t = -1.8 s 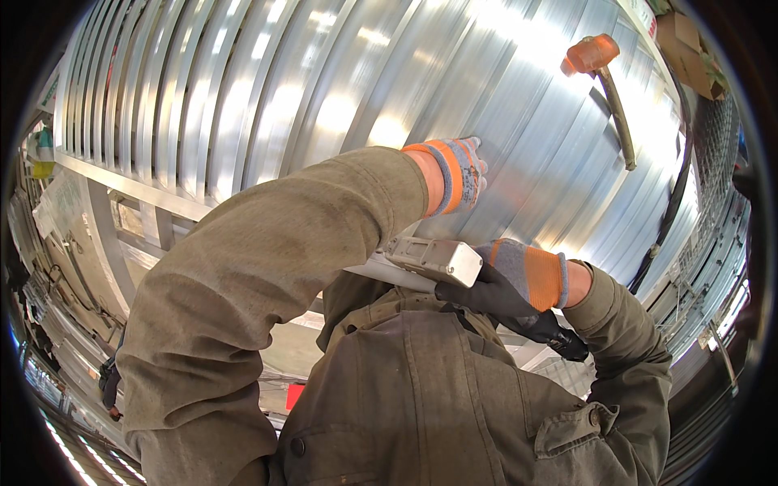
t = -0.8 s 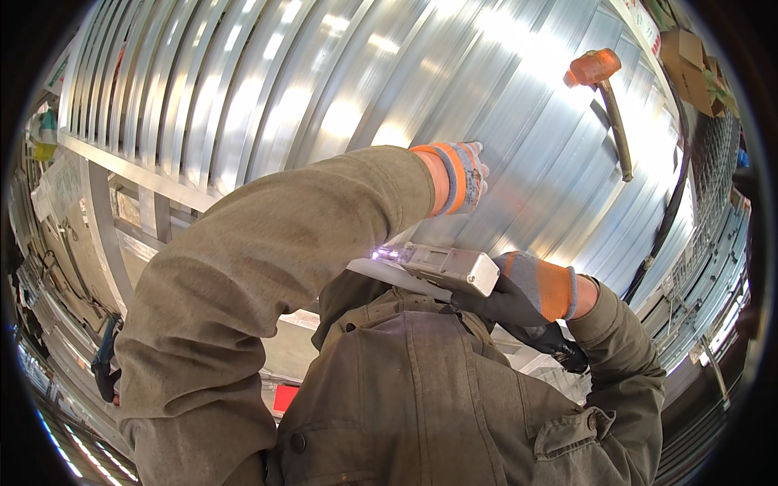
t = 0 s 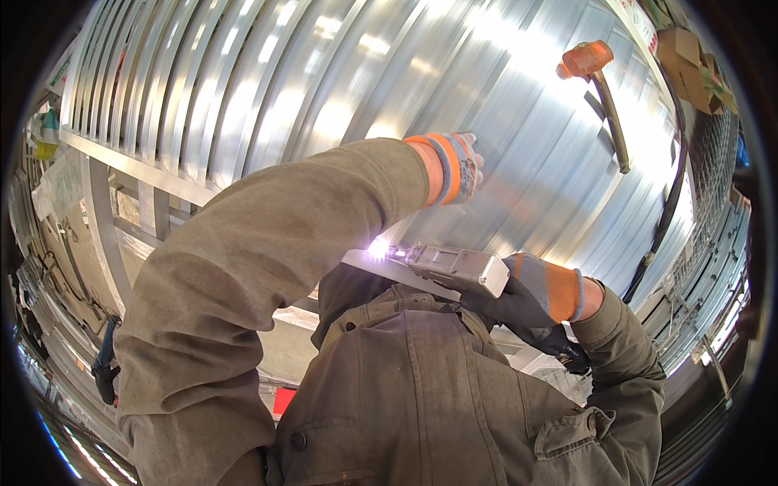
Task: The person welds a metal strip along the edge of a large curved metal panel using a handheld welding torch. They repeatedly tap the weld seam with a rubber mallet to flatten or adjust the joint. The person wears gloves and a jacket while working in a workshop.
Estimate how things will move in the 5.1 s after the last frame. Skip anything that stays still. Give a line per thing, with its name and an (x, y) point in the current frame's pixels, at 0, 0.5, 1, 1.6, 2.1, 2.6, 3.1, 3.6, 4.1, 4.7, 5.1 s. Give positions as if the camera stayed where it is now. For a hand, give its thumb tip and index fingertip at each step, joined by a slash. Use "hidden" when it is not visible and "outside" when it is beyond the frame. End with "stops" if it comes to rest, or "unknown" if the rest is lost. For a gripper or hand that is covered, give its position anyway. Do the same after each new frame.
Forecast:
silver handheld welding torch: (469, 270) (490, 279) (526, 279) (559, 304) (619, 230) (609, 213) stops
orange rubber mallet: (601, 81) (601, 81) (601, 81) (601, 81) (601, 81) (601, 81) (600, 98) (491, 282) (462, 284) stops
left hand: (421, 182)/(441, 182) (426, 177)/(447, 175) (446, 195)/(459, 201) (456, 189)/(462, 196) (463, 195)/(458, 196) (463, 197)/(463, 196) (468, 197)/(461, 193) (467, 194)/(471, 191) (458, 195)/(463, 195) stops
right hand: (467, 304)/(450, 279) (487, 316)/(470, 290) (519, 313)/(508, 297) (546, 340)/(548, 307) (594, 238)/(613, 239) (603, 222)/(620, 218) (594, 127)/(603, 122) (480, 315)/(484, 294) (463, 316)/(470, 300) (462, 318)/(468, 305) (462, 321)/(465, 309)

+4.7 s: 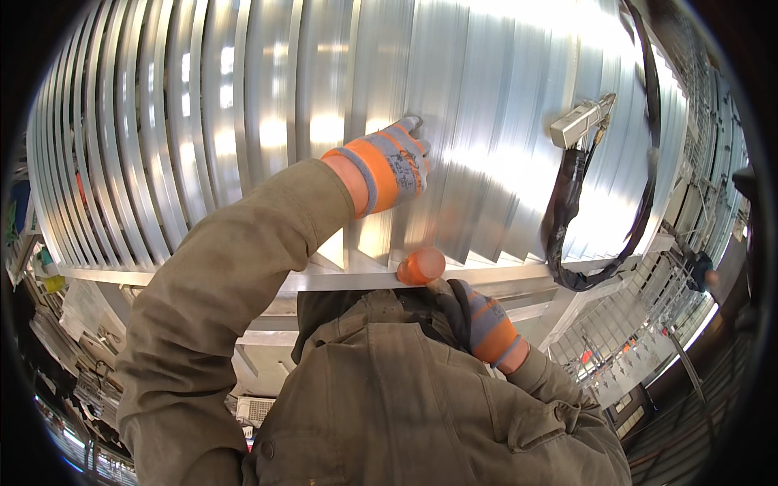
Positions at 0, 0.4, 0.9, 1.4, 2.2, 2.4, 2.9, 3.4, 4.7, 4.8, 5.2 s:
silver handheld welding torch: (575, 126) (575, 126) (575, 126) (575, 126) (575, 126) (575, 126) (582, 122) (610, 156) (450, 255) (445, 255) (441, 256)
orange rubber mallet: (427, 271) (426, 274) (479, 260) (496, 249) (543, 33) stops
left hand: (391, 180)/(397, 176) (391, 181)/(400, 174) (438, 187)/(446, 180) (433, 185)/(438, 187) (424, 181)/(433, 183) (432, 181)/(441, 176) (435, 179)/(443, 175) (436, 179)/(444, 175) (435, 190)/(452, 184) (437, 193)/(453, 186) (441, 192)/(453, 183)
right hand: (444, 304)/(450, 286) (444, 307)/(447, 292) (487, 291)/(486, 281) (501, 273)/(503, 256) (540, 45)/(545, 35) (585, 82)/(590, 69) (559, 156)/(584, 138) (595, 174)/(615, 151) (451, 292)/(445, 281) (442, 290)/(436, 278) (436, 293)/(420, 269)

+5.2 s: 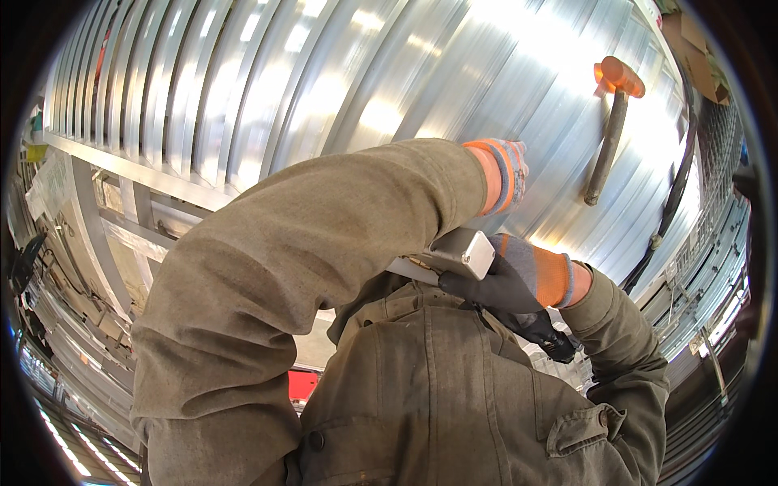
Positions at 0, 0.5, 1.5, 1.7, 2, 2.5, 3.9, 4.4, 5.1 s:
silver handheld welding torch: (458, 254) (457, 254) (463, 254) (467, 255) (472, 257) (479, 262) (504, 267) (492, 261) (491, 263)
right hand: (445, 289)/(431, 259) (441, 281)/(426, 257) (447, 287)/(436, 266) (450, 288)/(439, 267) (458, 292)/(447, 270) (466, 298)/(455, 277) (500, 298)/(480, 274) (489, 293)/(474, 270) (484, 295)/(471, 271)

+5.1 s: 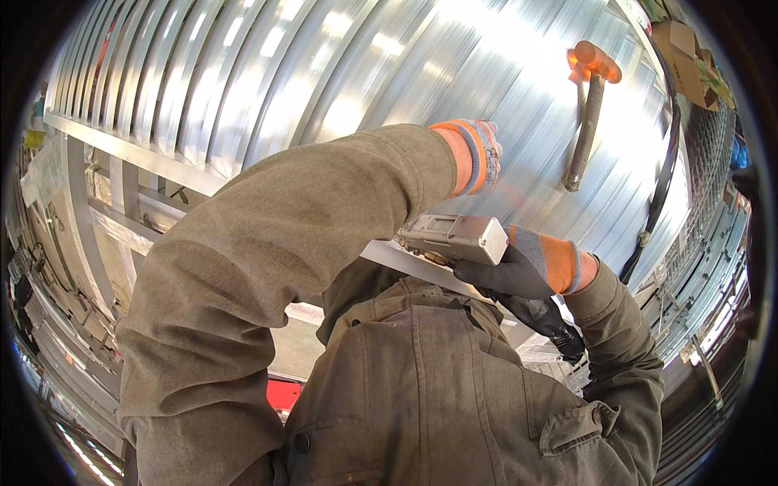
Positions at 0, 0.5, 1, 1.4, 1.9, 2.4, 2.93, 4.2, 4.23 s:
silver handheld welding torch: (464, 239) (468, 242) (477, 247) (483, 251) (489, 256) (496, 261) (530, 267) (509, 265) (509, 265)
left hand: (435, 178)/(455, 174) (434, 176)/(453, 173) (442, 172)/(458, 169) (438, 170)/(456, 169) (435, 171)/(453, 169) (430, 167)/(448, 164) (480, 182)/(491, 185) (466, 183)/(485, 183) (463, 184)/(484, 185)
right hand: (458, 273)/(445, 253) (463, 277)/(449, 257) (472, 280)/(454, 256) (479, 286)/(463, 264) (486, 292)/(464, 264) (491, 298)/(472, 270) (527, 301)/(510, 278) (513, 300)/(494, 279) (512, 300)/(492, 278)

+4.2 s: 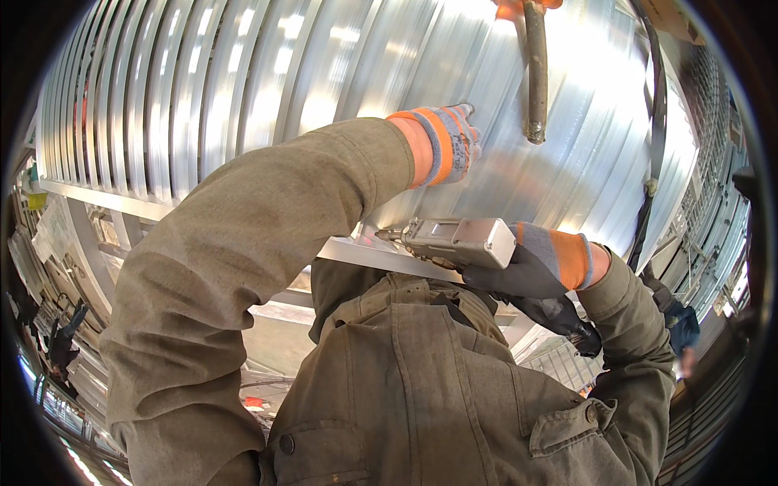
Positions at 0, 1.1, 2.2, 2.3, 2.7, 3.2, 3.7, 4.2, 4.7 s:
silver handheld welding torch: (464, 242) (438, 236) (442, 240) (444, 241) (454, 246) (463, 250) (471, 256) (483, 267) (540, 315)
left hand: (415, 163)/(443, 158) (424, 160)/(445, 159) (423, 168)/(449, 163) (422, 168)/(448, 164) (425, 163)/(452, 160) (426, 163)/(451, 156) (431, 162)/(456, 154) (428, 152)/(444, 150) (459, 167)/(483, 169)
right hand: (468, 282)/(451, 259) (441, 272)/(425, 253) (448, 281)/(428, 245) (449, 284)/(428, 247) (459, 286)/(441, 258) (467, 288)/(449, 264) (473, 295)/(465, 272) (489, 307)/(479, 276) (538, 355)/(536, 302)

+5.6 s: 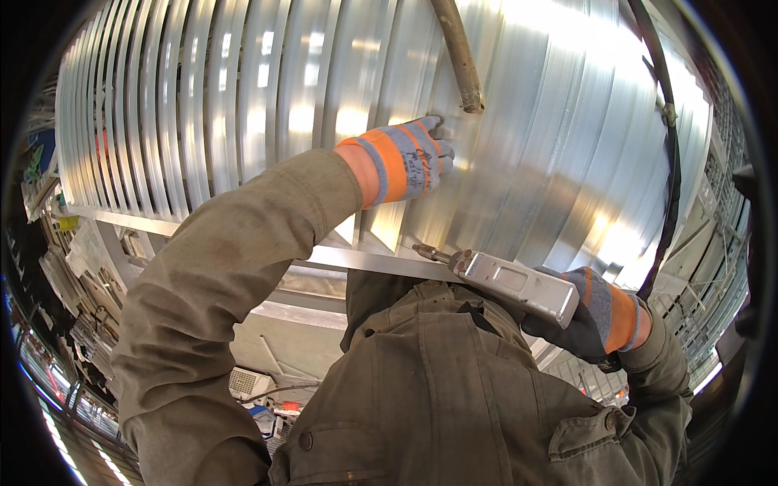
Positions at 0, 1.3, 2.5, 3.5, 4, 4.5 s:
silver handheld welding torch: (520, 287) (449, 247) (417, 236) (430, 238) (435, 241) (446, 246)
left hand: (408, 170)/(415, 173) (408, 170)/(414, 175) (415, 178)/(423, 180) (413, 179)/(434, 174) stops
right hand: (528, 333)/(512, 295) (461, 282)/(451, 269) (415, 268)/(442, 273) (433, 274)/(439, 261) (438, 274)/(420, 249) (449, 285)/(433, 263)

